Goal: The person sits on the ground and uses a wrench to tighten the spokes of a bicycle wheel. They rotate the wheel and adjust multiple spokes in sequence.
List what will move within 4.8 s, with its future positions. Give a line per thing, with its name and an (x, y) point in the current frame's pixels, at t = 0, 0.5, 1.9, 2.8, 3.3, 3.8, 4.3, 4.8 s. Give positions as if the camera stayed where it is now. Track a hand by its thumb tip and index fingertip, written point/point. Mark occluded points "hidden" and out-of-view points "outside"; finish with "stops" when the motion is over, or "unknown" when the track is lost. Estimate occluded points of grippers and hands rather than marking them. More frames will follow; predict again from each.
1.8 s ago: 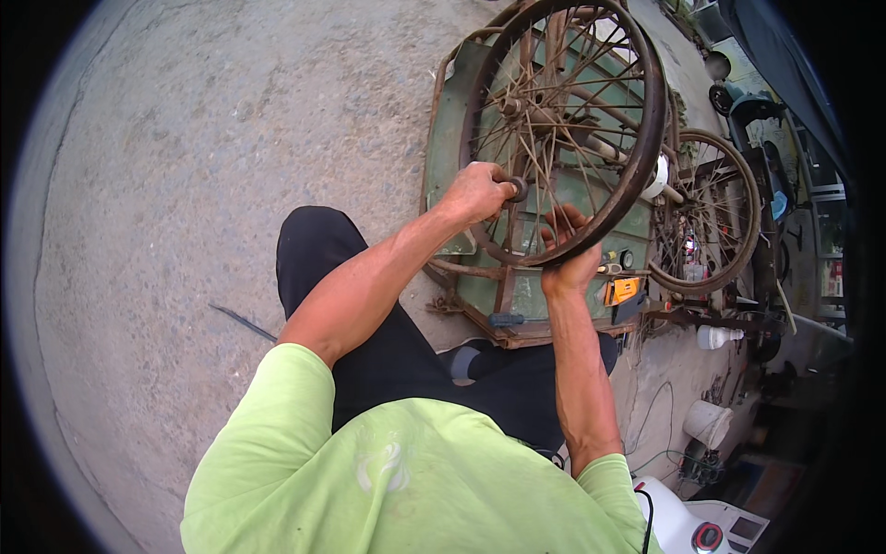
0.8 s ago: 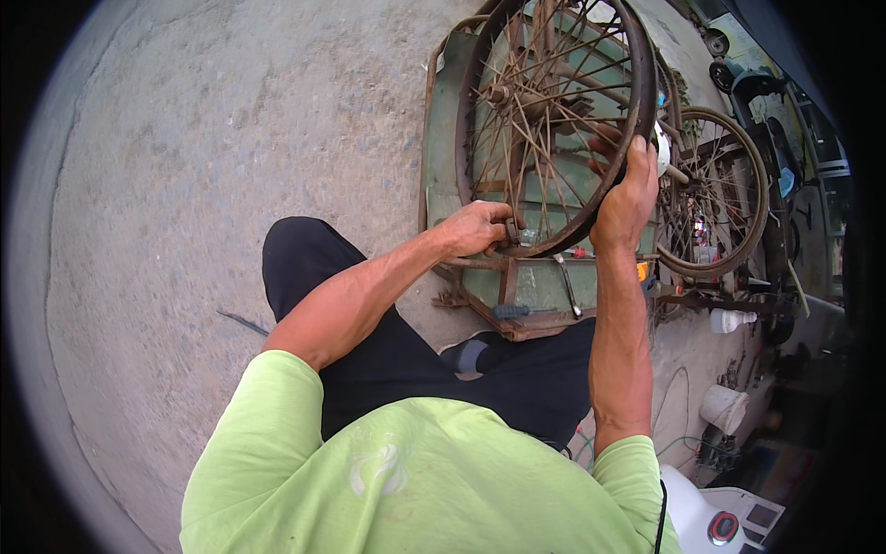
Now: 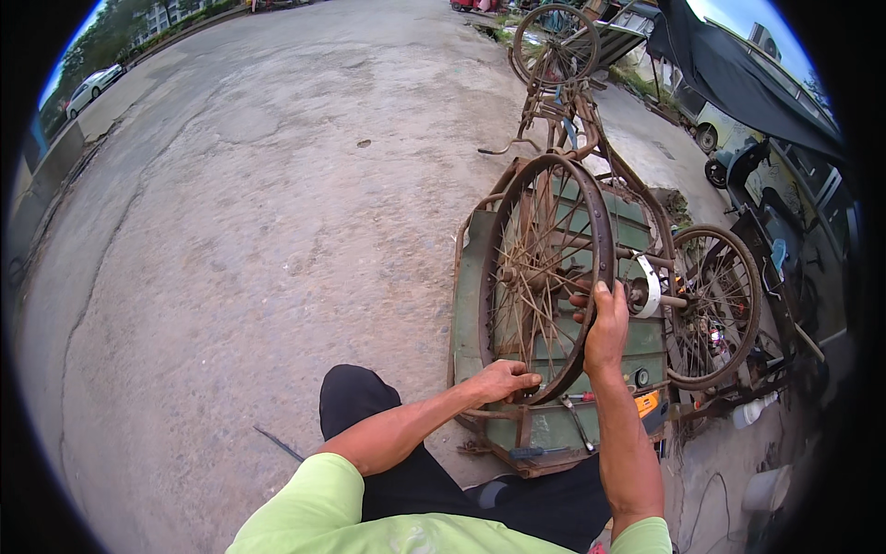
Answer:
left hand: (544, 377)/(526, 389) (535, 380)/(508, 385) (534, 387)/(517, 395) (531, 380)/(516, 389) (531, 377)/(524, 376) (540, 382)/(534, 368) (541, 385)/(518, 364) (540, 382)/(524, 368)
right hand: (603, 284)/(591, 281) (591, 320)/(587, 305) (541, 336)/(522, 348) (523, 344)/(512, 353) (561, 350)/(546, 351) (630, 286)/(605, 277) (623, 296)/(595, 289) (624, 295)/(592, 291)

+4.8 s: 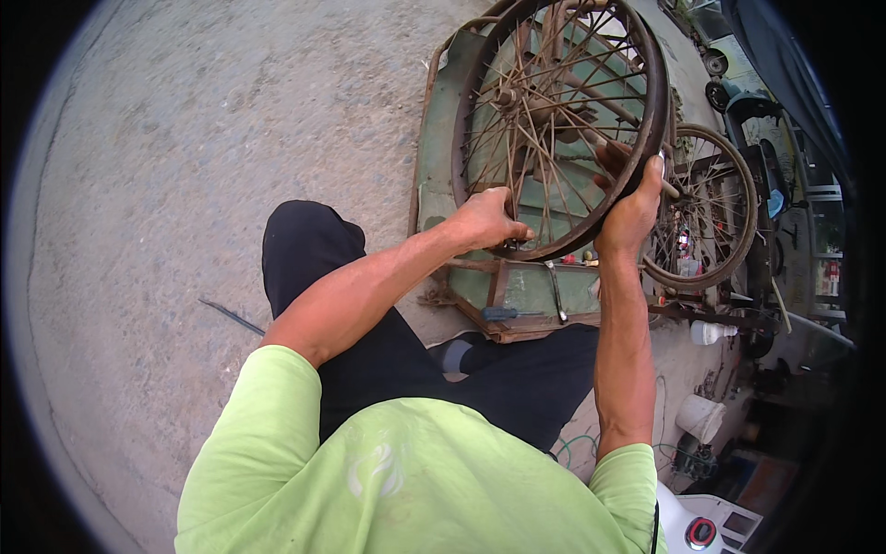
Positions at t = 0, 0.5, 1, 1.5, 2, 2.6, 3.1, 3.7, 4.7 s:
left hand: (529, 235)/(509, 214) (514, 227)/(515, 221) (518, 227)/(514, 218) (525, 229)/(523, 226) (516, 216)/(513, 216) (511, 225)/(509, 213) (513, 218)/(505, 208) (514, 228)/(511, 221) (516, 237)/(502, 234)
right hand: (659, 159)/(616, 141) (667, 141)/(621, 129) (665, 127)/(621, 120) (670, 122)/(625, 118) (670, 126)/(624, 122) (665, 135)/(623, 126) (659, 143)/(618, 133) (564, 211)/(545, 209) (538, 181)/(509, 186)

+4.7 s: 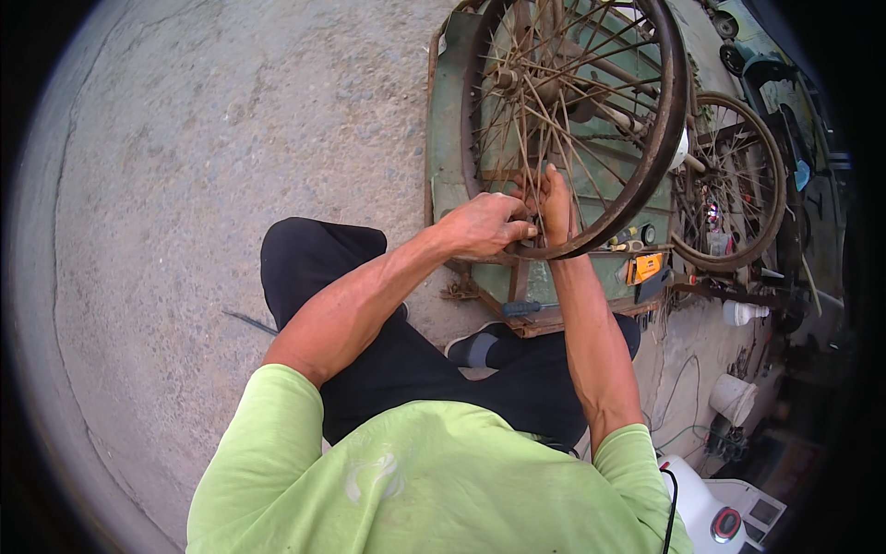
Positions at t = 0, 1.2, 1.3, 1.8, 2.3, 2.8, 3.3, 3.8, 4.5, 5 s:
rusty spoked wheel without tire: (572, 102) (572, 99) (572, 98) (568, 94) (573, 98) (573, 100) (573, 101) (564, 98) (552, 101) (548, 98)
left hand: (531, 230)/(516, 227) (539, 231)/(519, 214) (539, 231)/(517, 214) (533, 226)/(518, 233) (540, 229)/(517, 239) (546, 235)/(521, 240) (541, 235)/(514, 235) (548, 235)/(516, 242) (543, 237)/(525, 239) (538, 230)/(518, 224)
right hand: (552, 166)/(522, 173) (544, 187)/(524, 194) (545, 188)/(526, 196) (548, 214)/(544, 222) (546, 210)/(539, 214) (549, 215)/(536, 222) (551, 193)/(534, 204) (537, 168)/(520, 183) (544, 168)/(512, 185) (547, 172)/(518, 188)

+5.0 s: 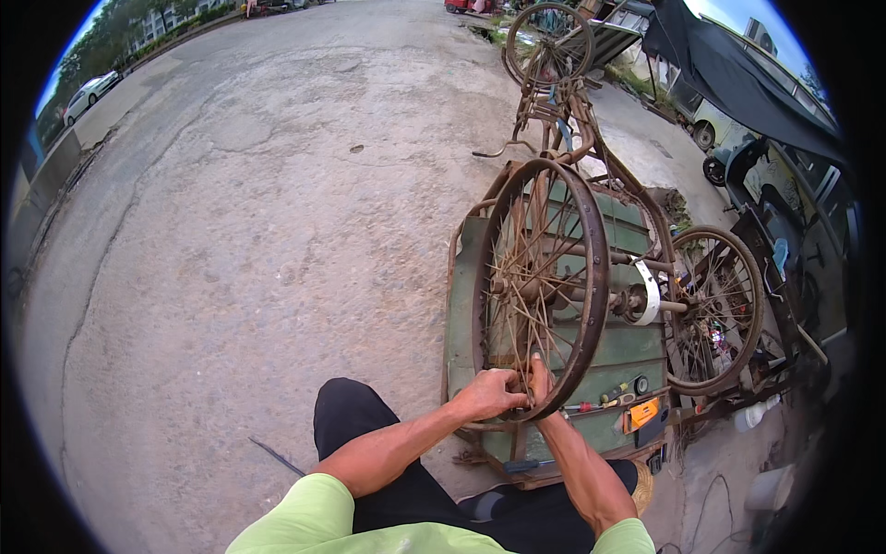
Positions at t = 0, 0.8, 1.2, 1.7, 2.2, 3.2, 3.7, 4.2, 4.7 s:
right hand: (540, 352)/(518, 367) (524, 387)/(531, 404) (523, 396)/(528, 406) (525, 404)/(529, 408) (524, 402)/(525, 404) (531, 351)/(518, 367) (535, 346)/(513, 371) stops

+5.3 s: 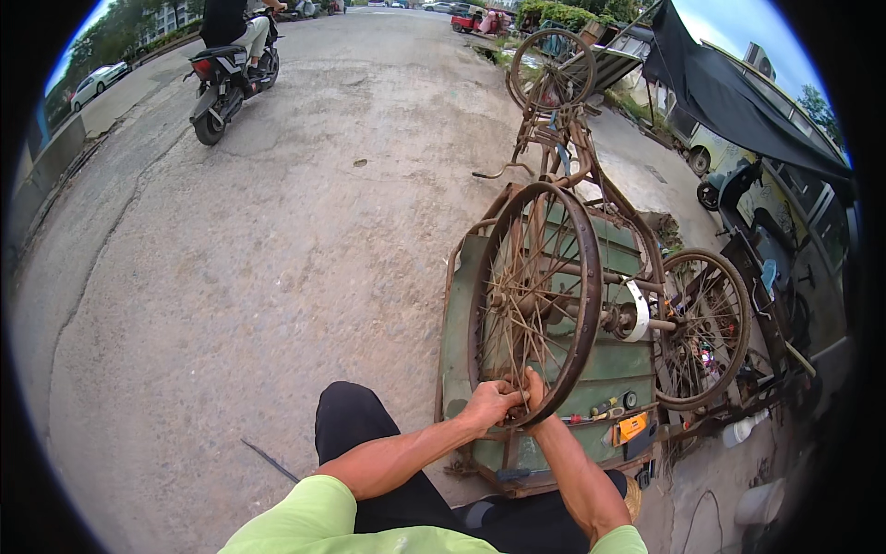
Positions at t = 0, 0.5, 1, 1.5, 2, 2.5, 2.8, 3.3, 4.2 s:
left hand: (527, 393)/(519, 404) (517, 395)/(511, 402) (504, 400)/(500, 396) (515, 410)/(511, 397) (523, 402)/(527, 390) (532, 395)/(541, 377) (542, 400)/(537, 389) (533, 402)/(523, 397) (530, 401)/(513, 395)
right hand: (531, 368)/(507, 379) (532, 366)/(509, 377) (534, 366)/(513, 377) (600, 331)/(580, 327) (583, 249)/(584, 249) (584, 239)/(581, 239) (587, 243)/(584, 243) (580, 264)/(586, 261) (587, 268)/(583, 268)

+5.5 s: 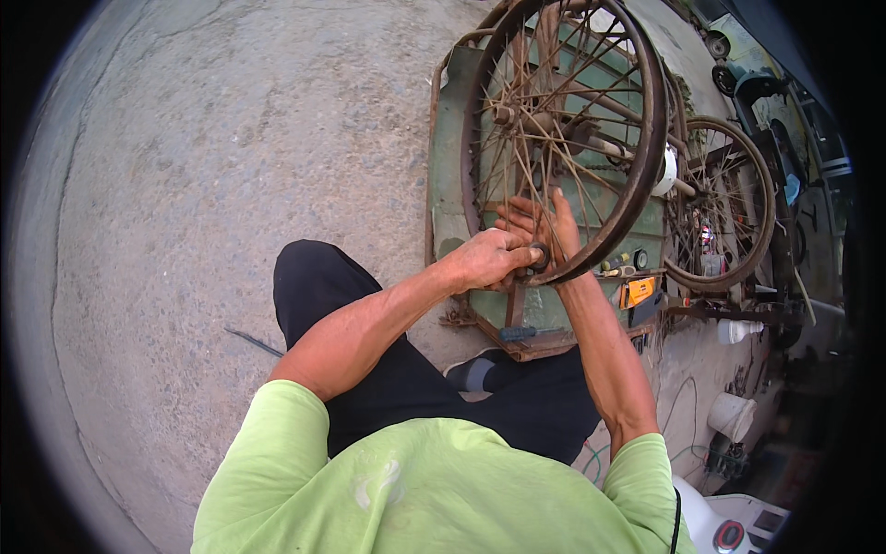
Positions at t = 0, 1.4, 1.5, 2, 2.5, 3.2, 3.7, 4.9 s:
left hand: (539, 252)/(527, 274) (538, 267)/(520, 266) (538, 266)/(522, 265) (537, 266)/(522, 258) (543, 264)/(536, 248) (546, 262)/(534, 254) (540, 265)/(529, 252) (552, 255)/(546, 250)
right hand: (557, 189)/(511, 202) (548, 197)/(509, 211) (550, 196)/(511, 210) (545, 197)/(510, 211) (541, 224)/(532, 232) (544, 227)/(534, 232) (544, 231)/(532, 232) (557, 229)/(539, 226)

